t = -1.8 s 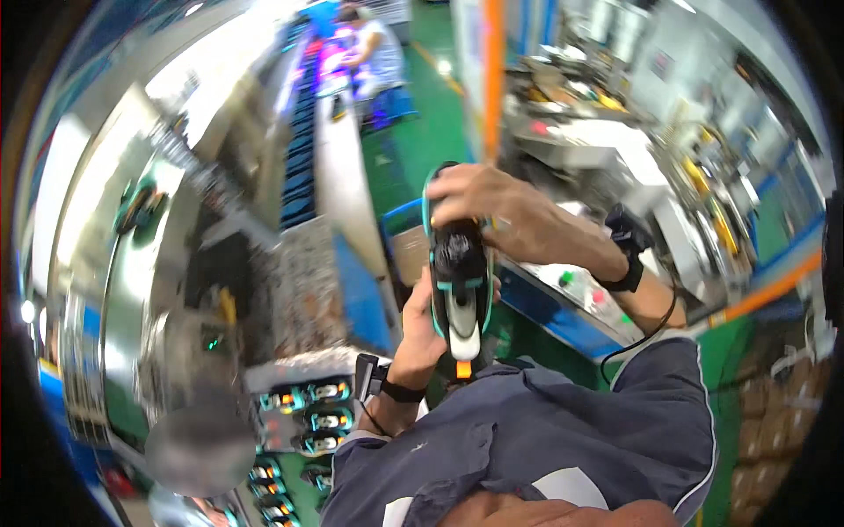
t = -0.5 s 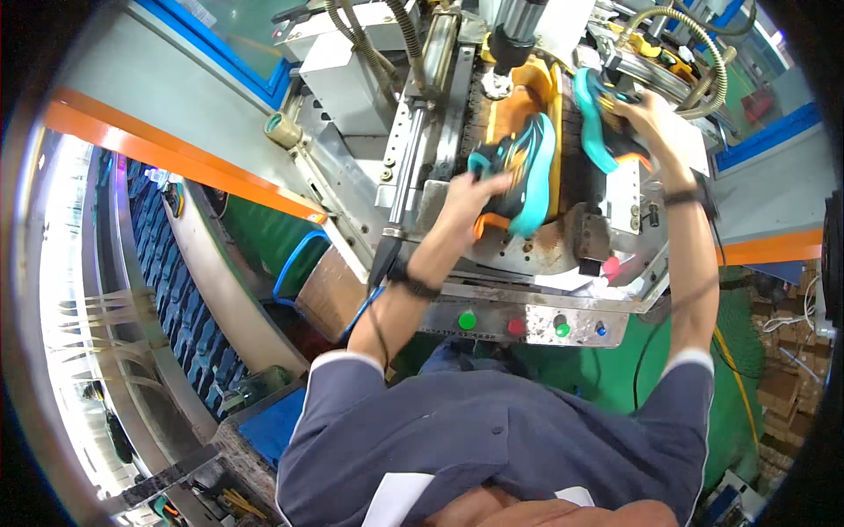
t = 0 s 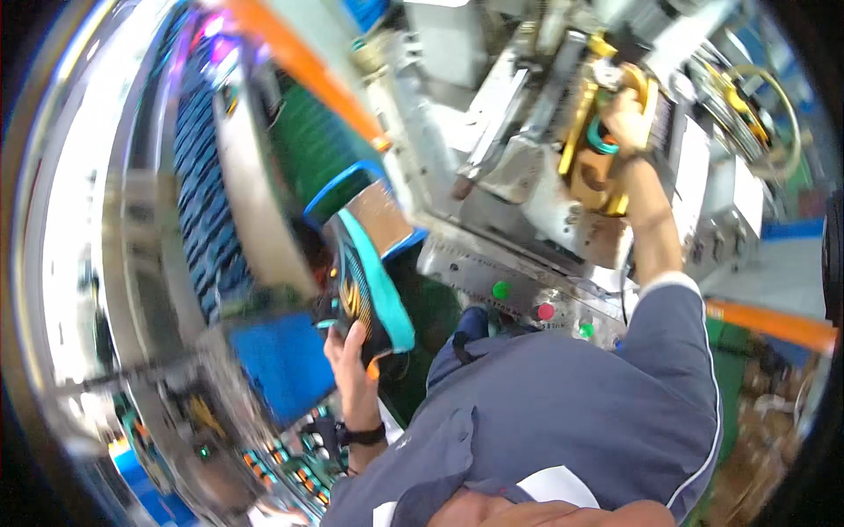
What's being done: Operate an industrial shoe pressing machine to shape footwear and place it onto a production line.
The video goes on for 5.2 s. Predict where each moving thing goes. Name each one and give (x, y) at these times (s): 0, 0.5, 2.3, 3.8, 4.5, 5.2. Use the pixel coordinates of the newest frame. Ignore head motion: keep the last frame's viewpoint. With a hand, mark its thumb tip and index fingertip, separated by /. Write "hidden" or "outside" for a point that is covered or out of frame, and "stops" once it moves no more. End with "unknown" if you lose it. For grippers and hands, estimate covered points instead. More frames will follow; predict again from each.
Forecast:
black and teal sneaker: (607, 121) (608, 143) hidden hidden hidden hidden
black and teal sneaker: (365, 290) (382, 428) hidden hidden hidden hidden
black sneaker with yellow-teal sole: hidden hidden (170, 500) (726, 318) (629, 142) (637, 158)
black sneaker with yellow-teal sole: hidden hidden hidden (649, 136) (412, 277) (390, 414)
left hand: (354, 321)/(347, 308) (398, 408)/(401, 400) (312, 460)/(309, 455) (660, 157)/(634, 129) (397, 317)/(392, 296) (394, 432)/(400, 424)
right hand: (607, 103)/(625, 98) (479, 261)/(474, 253) (146, 504)/(131, 487) (735, 334)/(749, 330) (633, 117)/(653, 114) (492, 270)/(488, 261)

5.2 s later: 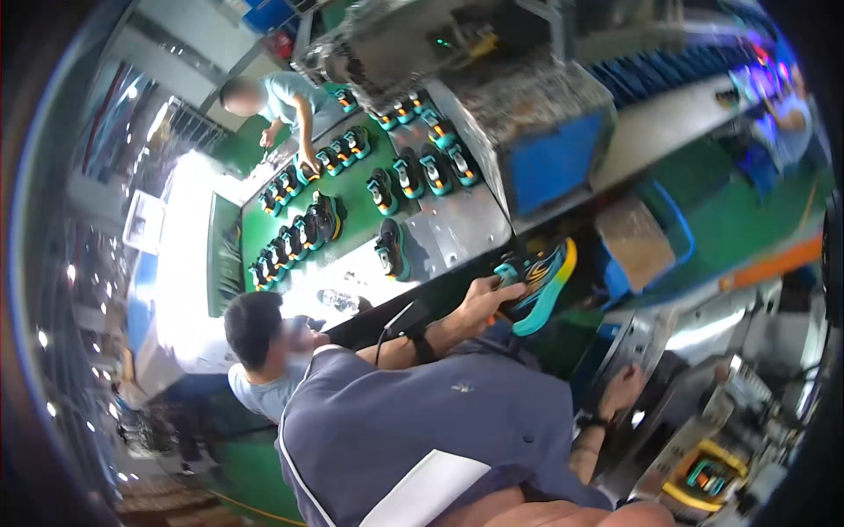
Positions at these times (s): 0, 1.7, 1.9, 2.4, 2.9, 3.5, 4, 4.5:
black sneaker with yellow-teal sole: hidden outside outside (661, 321) outside outside (690, 490) (695, 492)
black sneaker with yellow-teal sole: hidden hidden hidden hidden outside (696, 504) (711, 352) (604, 329)
left hand: (519, 288)/(516, 291) (390, 152)/(397, 150) (439, 151)/(458, 150) (639, 287)/(675, 304) (649, 522)/(664, 505) (697, 505)/(697, 502) (691, 338)/(693, 323) (592, 326)/(592, 322)
right hand: (631, 367)/(638, 363) outside outside (741, 370)/(744, 352) outside outside (702, 491)/(698, 509) (631, 382)/(635, 380)

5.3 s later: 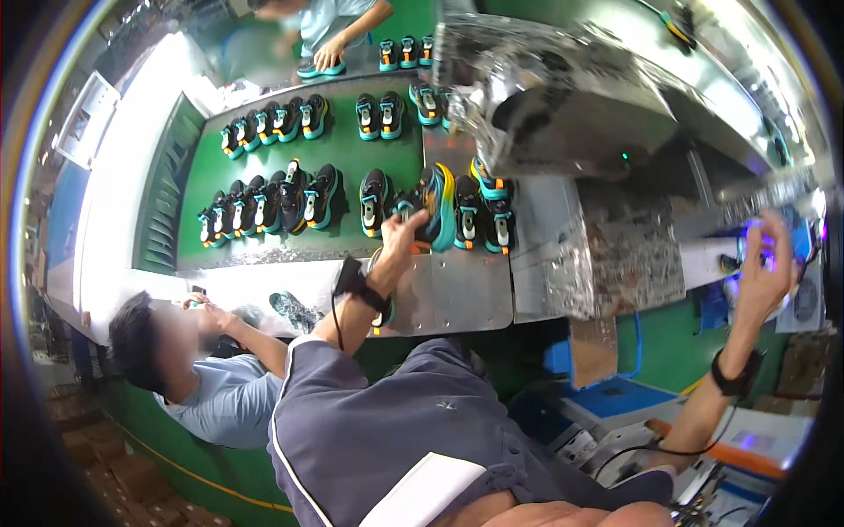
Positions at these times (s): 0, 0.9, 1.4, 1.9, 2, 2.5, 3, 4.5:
black and teal sneaker: hidden hidden (644, 13) (669, 459) (646, 495) outside outside outside
black and teal sneaker: hidden hidden hidden hidden hidden outside outside (493, 385)
left hand: (424, 211)/(422, 211) (413, 121)/(395, 112) (464, 224)/(469, 222) (664, 424)/(654, 447) (649, 475)/(642, 482) outside outside (469, 373)/(464, 362)

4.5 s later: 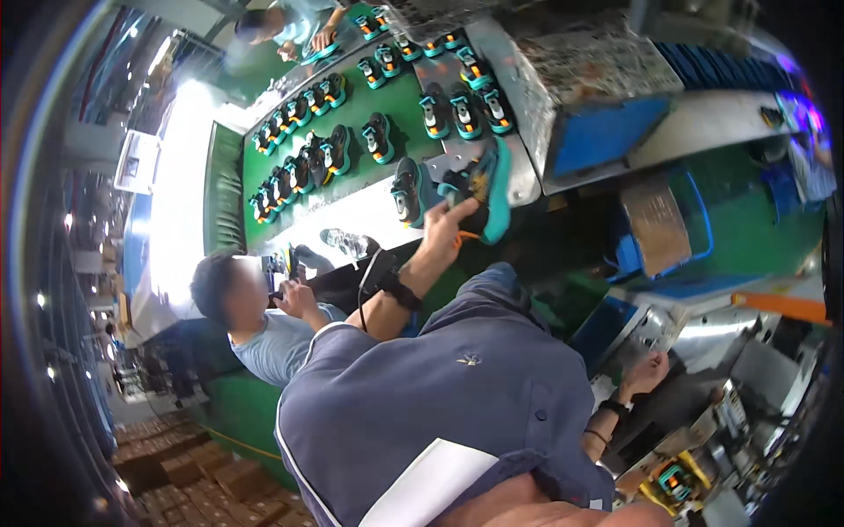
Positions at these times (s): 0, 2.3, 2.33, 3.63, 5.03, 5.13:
black and teal sneaker: hidden (709, 287) (707, 312) (611, 496) (568, 508) (569, 503)
left hand: (473, 206)/(470, 202) (695, 242)/(703, 300) (700, 267)/(705, 317) (631, 485)/(600, 501) (562, 471)/(570, 495) (562, 464)/(566, 488)
right hand: (658, 351)/(665, 349) (718, 378)/(747, 355) (708, 426)/(737, 394) unknown

